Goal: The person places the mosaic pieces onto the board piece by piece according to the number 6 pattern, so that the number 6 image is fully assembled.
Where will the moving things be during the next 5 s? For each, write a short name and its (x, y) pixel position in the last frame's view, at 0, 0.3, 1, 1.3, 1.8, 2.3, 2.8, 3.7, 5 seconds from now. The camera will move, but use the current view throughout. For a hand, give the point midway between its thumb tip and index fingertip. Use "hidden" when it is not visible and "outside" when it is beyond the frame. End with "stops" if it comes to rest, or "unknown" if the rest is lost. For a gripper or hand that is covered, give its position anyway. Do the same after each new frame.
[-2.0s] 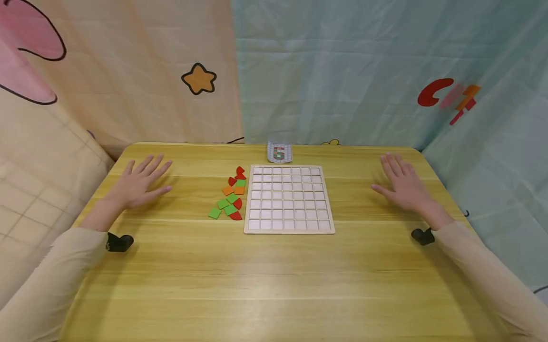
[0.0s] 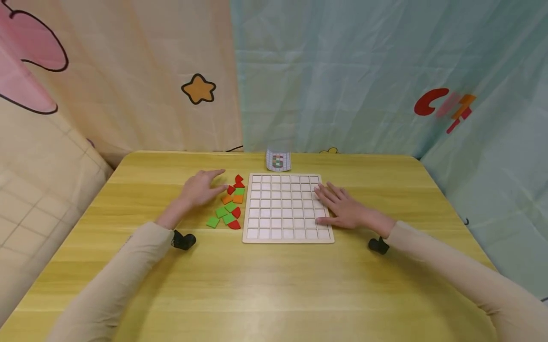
red quarter-circle mosaic piece: (239, 179) (239, 179) (238, 177) (237, 175) (238, 175) (241, 176) (240, 176) (244, 173) (289, 181)
left hand: (223, 177) (226, 175) (238, 176) (238, 176) (241, 177) (242, 176) (240, 176) (242, 173) (288, 182)

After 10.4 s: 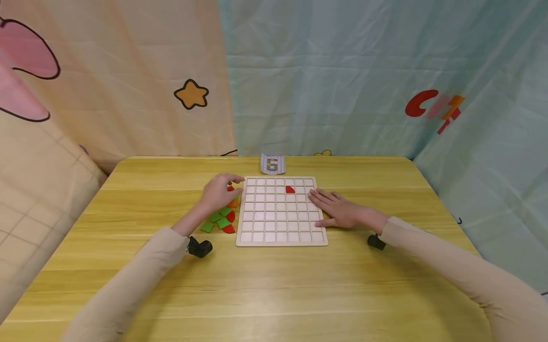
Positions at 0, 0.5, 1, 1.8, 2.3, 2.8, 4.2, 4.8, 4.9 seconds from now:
orange square mosaic piece: (221, 203) (221, 203) (221, 203) (221, 203) (220, 201) (224, 195) (271, 191) (278, 188) (279, 189)
left hand: (241, 185) (223, 194) (216, 203) (218, 204) (217, 203) (223, 197) (270, 194) (276, 189) (277, 188)

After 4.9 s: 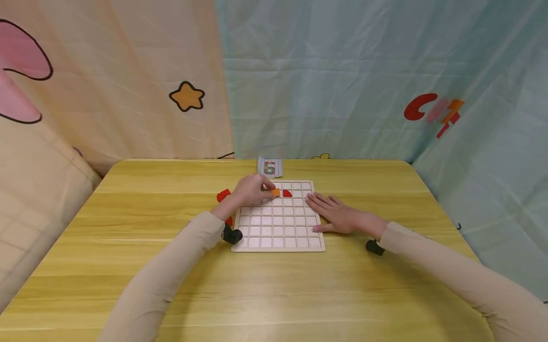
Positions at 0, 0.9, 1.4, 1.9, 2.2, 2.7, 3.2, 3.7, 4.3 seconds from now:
left hand: (274, 192) (275, 193) (275, 195) (261, 189) (246, 188) (223, 188) (218, 194) (218, 196) (213, 196)

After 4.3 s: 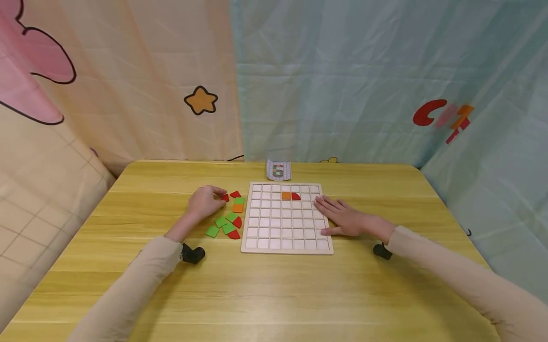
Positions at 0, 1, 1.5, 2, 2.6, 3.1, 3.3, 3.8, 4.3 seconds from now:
red quarter-circle mosaic piece: (225, 198) (224, 197) (228, 195) (242, 193) (264, 192) (274, 192) stops
left hand: (223, 198) (224, 198) (229, 195) (243, 194) (266, 195) (275, 194) stops

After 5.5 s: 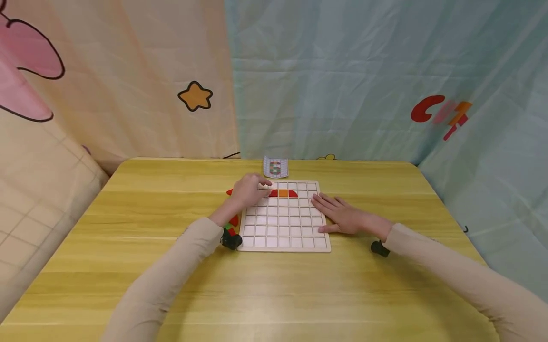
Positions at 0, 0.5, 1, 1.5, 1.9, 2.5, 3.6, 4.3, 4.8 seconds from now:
left hand: (269, 189) (250, 185) (231, 189) (231, 196) (230, 195) (235, 196) (223, 200) (225, 200) (237, 198)

